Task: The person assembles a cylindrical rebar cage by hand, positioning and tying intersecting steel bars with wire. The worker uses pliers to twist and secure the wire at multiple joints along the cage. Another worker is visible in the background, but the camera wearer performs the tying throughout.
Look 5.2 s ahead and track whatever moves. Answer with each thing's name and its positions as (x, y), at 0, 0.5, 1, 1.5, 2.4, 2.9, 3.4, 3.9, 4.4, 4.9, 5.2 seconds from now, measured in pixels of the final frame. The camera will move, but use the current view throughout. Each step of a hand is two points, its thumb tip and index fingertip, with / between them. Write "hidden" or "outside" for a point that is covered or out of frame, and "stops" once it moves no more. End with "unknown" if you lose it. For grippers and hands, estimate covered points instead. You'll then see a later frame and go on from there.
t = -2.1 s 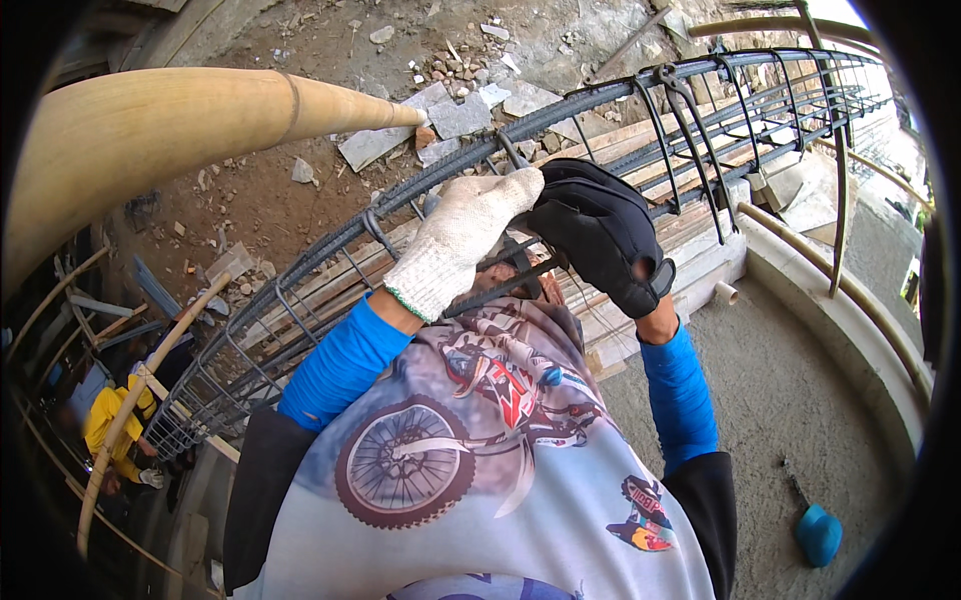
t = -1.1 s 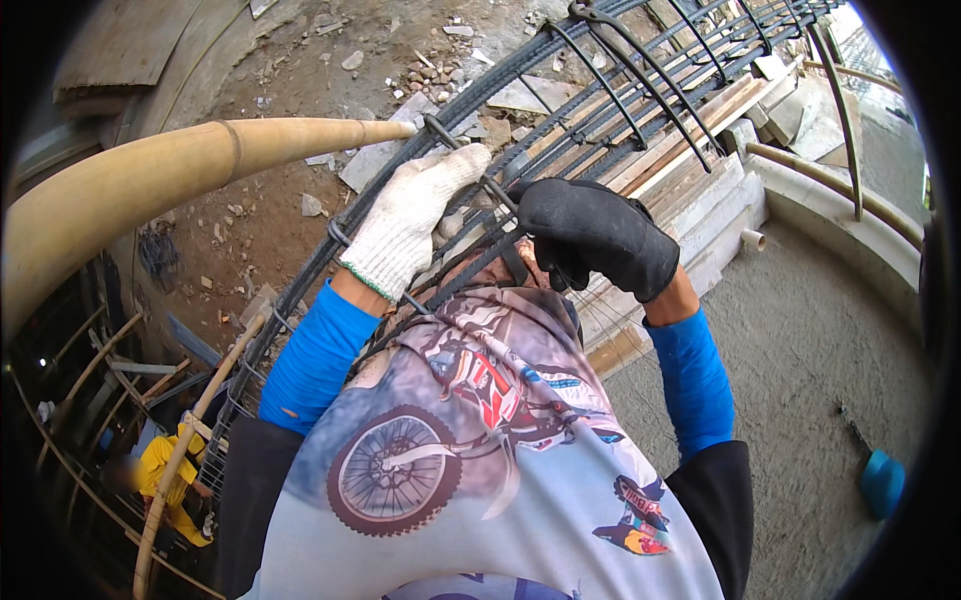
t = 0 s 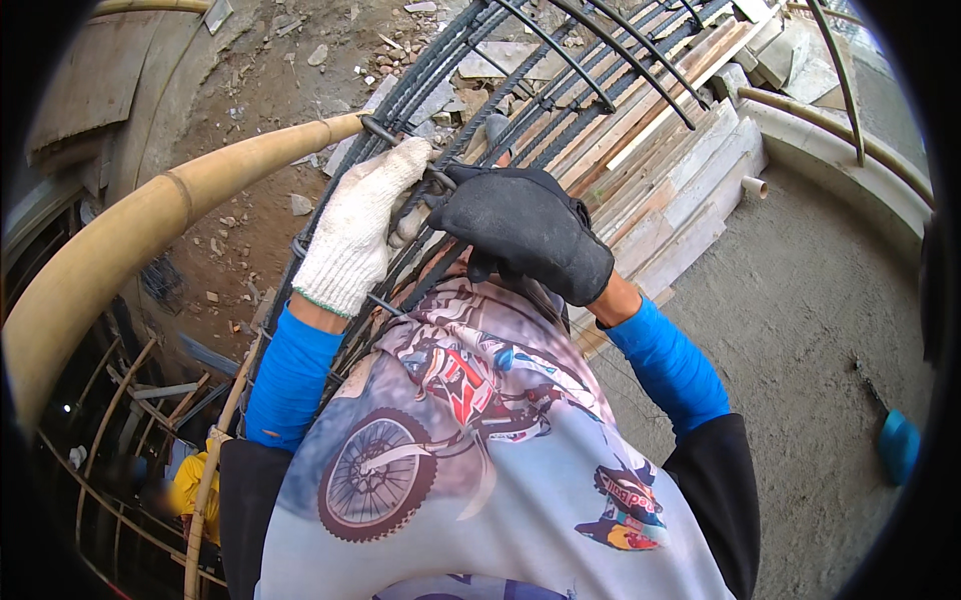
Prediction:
thin tie wire: hidden (525, 226) (503, 208) (505, 212) (528, 234) (519, 236) (519, 241) (543, 227) (512, 195) (476, 205) (451, 213)
left hand: (414, 140)/(435, 154) (420, 150)/(436, 156) (419, 150)/(432, 158) (417, 156)/(428, 174) (435, 165)/(442, 179) (444, 179)/(442, 189) (415, 166)/(437, 176) (426, 155)/(450, 166) (442, 161)/(467, 167) (468, 174)/(466, 184) (442, 152)/(452, 170)
right hand: (479, 246)/(449, 213) (506, 156)/(485, 120) (464, 162)/(432, 137) (473, 174)/(442, 154) (476, 171)/(442, 152) (474, 173)/(447, 161) (467, 152)/(447, 119) (499, 262)/(509, 224) (538, 270)/(508, 242) (461, 297)/(445, 255) (441, 303)/(433, 249)

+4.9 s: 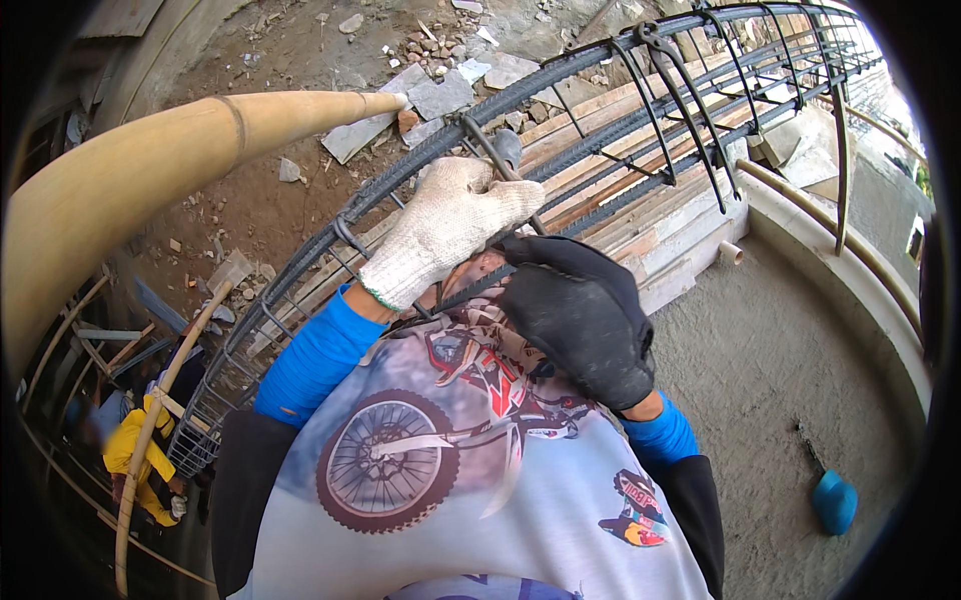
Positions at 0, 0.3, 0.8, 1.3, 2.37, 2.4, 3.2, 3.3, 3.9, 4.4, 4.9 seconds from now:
thin tie wire: (543, 227) (526, 229) (509, 231) (518, 227) (536, 256) (537, 256) (530, 238) (537, 238) hidden hidden hidden
left hand: (529, 193)/(518, 200) (514, 166)/(511, 184) (511, 178)/(504, 196) (506, 184)/(503, 192) (480, 186)/(499, 190) (481, 185)/(500, 188) (492, 175)/(493, 178) (495, 174)/(492, 176) (497, 149)/(496, 152) (490, 114)/(497, 124) (504, 129)/(503, 137)
right hand: (516, 310)/(510, 268) (500, 313)/(500, 259) (512, 306)/(506, 259) (522, 305)/(517, 254) (533, 329)/(532, 287) (532, 329)/(531, 286) (532, 308)/(538, 266) (538, 306)/(546, 255) (495, 283)/(503, 221) (477, 226)/(482, 204) (532, 234)/(524, 189)

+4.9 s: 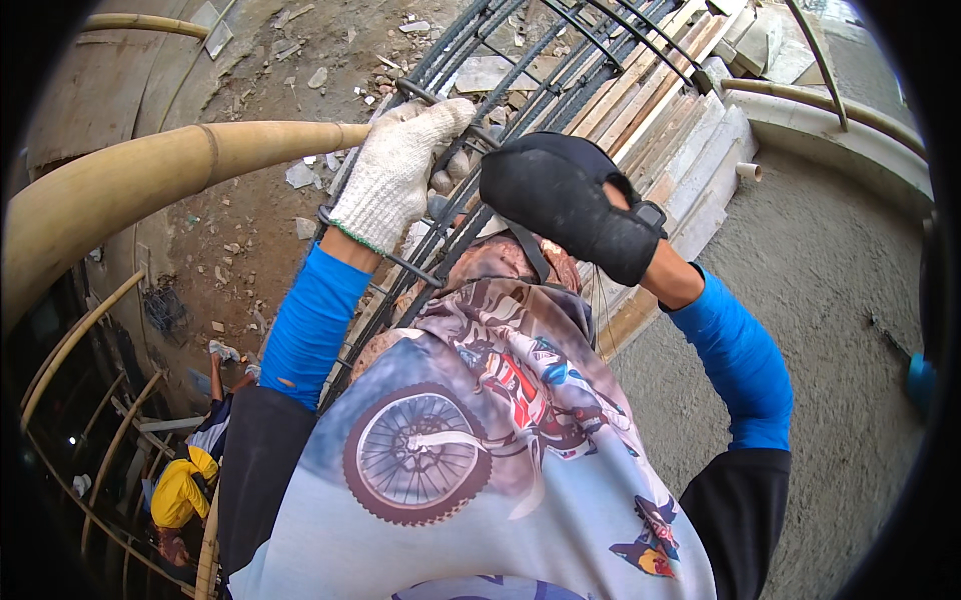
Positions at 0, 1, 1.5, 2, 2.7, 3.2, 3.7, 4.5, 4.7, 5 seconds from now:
long-handled steel pliers: (653, 36) (653, 36) (653, 36) (653, 36) (653, 36) (653, 36) (631, 11) (656, 70) (637, 144) (646, 134)
thin tie wire: hidden (639, 264) (637, 244) (647, 226) (652, 218) (614, 215) (579, 213) (630, 271) (643, 307) (648, 340)
left hand: (459, 106)/(464, 116) (481, 186)/(467, 157) (488, 200)/(483, 170) (489, 212)/(488, 176) (517, 241)/(507, 177) (531, 224)/(505, 174) (514, 246)/(497, 204) (582, 169)/(621, 185) (610, 190)/(641, 216) (630, 218)/(656, 257)
right hand: (517, 191)/(492, 150) (564, 218)/(517, 167) (553, 205)/(515, 172) (570, 118)/(511, 168) (545, 109)/(505, 149) (506, 199)/(461, 174) (674, 45)/(663, 11) (710, 126)/(714, 127) (689, 169)/(686, 173) (692, 137)/(687, 135)

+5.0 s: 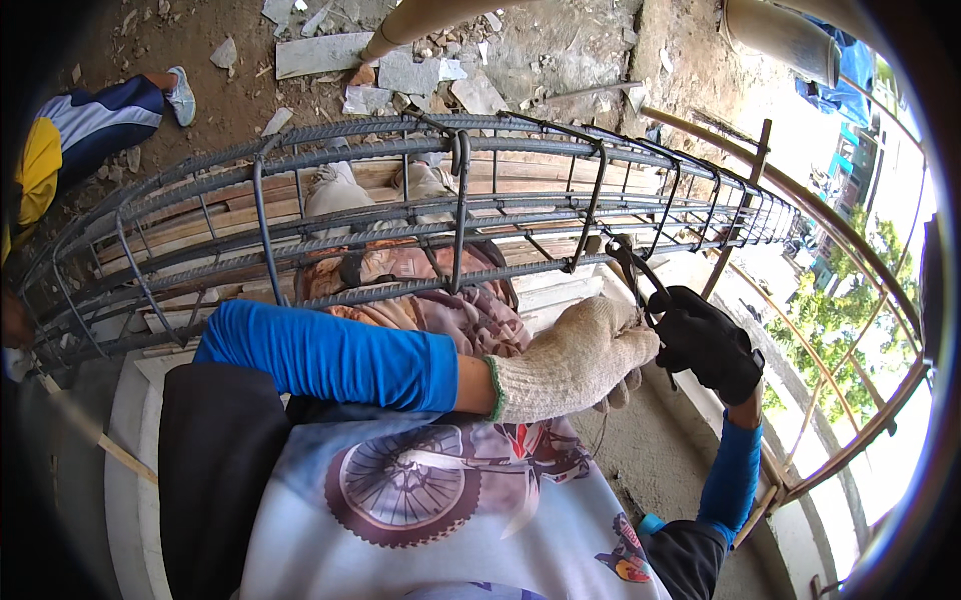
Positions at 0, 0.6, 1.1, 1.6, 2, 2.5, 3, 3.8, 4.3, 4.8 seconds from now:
long-handled steel pliers: (647, 291) (629, 291) (624, 285) (640, 284) (646, 289) (648, 293) (652, 286) (641, 270) (656, 285) (635, 283)
thin tie wire: (607, 408) (600, 410) (621, 326) (626, 319) (599, 365) (588, 375) (581, 379) hidden hidden hidden
left hand: (651, 338)/(637, 363) (643, 350)/(628, 370) (633, 354)/(617, 371) (648, 349)/(616, 364) (650, 236)/(620, 271) (640, 228)/(625, 265) (635, 230)/(635, 265) (684, 291)/(648, 324) (665, 224)/(641, 273) (642, 271)/(615, 264)
right hand: (671, 315)/(657, 307) (643, 320)/(629, 313) (644, 323)/(626, 307) (659, 309)/(640, 292) (665, 292)/(640, 290) (671, 281)/(643, 281) (657, 339)/(667, 298) (680, 334)/(688, 292) (664, 338)/(683, 301) (639, 350)/(646, 332)

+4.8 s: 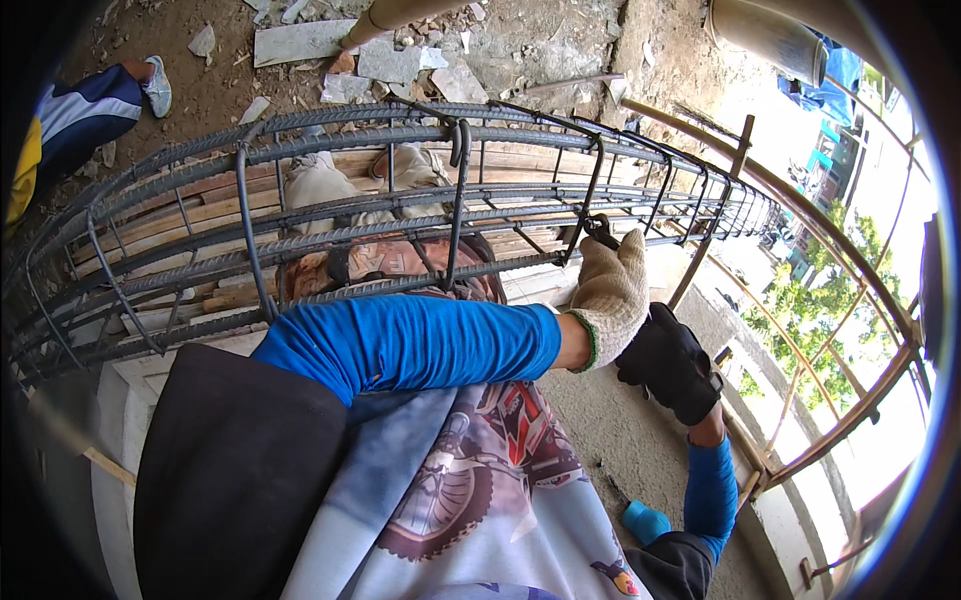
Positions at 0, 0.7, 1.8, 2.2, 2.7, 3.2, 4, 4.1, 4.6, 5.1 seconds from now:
long-handled steel pliers: (625, 276) (594, 271) (609, 302) (627, 293) (626, 287) (593, 277) (595, 280) (594, 282) (612, 296) (606, 294)
left hand: (631, 264)/(603, 256) (624, 254)/(589, 254) (624, 230)/(624, 270) (640, 245)/(616, 274) (631, 245)/(603, 274) (621, 254)/(592, 270) (613, 252)/(602, 273) (613, 248)/(607, 274) (625, 251)/(600, 299) (519, 268)/(528, 183)
right hand: (630, 343)/(636, 325) (578, 363)/(574, 342) (636, 359)/(600, 374) (628, 372)/(629, 363) (644, 363)/(624, 361) (579, 359)/(578, 355) (601, 382)/(573, 380) (612, 374)/(575, 382) (619, 384)/(607, 383) (600, 379)/(609, 393)

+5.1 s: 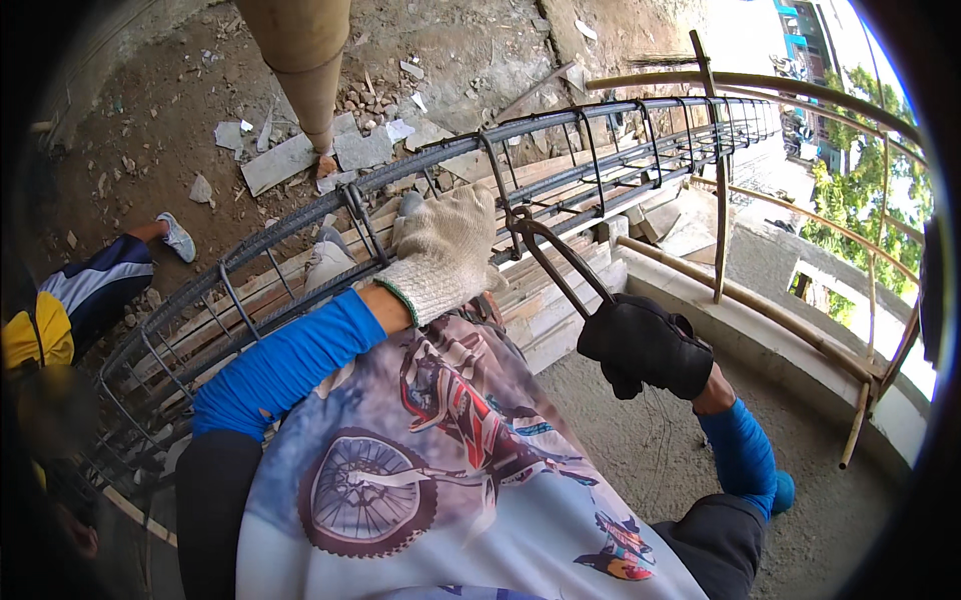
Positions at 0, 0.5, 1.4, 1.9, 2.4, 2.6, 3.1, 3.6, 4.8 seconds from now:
long-handled steel pliers: (568, 270) (556, 267) (573, 280) (576, 288) (560, 277) (560, 275) (559, 272) (573, 281) (571, 278)
left hand: (494, 281)/(468, 205) (486, 272)/(466, 211) (564, 210)/(562, 245) (574, 229)/(577, 268) (574, 240)/(568, 271) (566, 236)/(563, 265) (578, 239)/(579, 272) (586, 233)/(577, 268) (564, 216)/(575, 248)
right hand: (595, 355)/(615, 366) (586, 340)/(592, 349) (593, 354)/(617, 348) (583, 355)/(588, 354) (556, 355)/(567, 343) (559, 358)/(571, 343) (563, 362)/(571, 327) (603, 367)/(610, 330) (593, 358)/(576, 351)

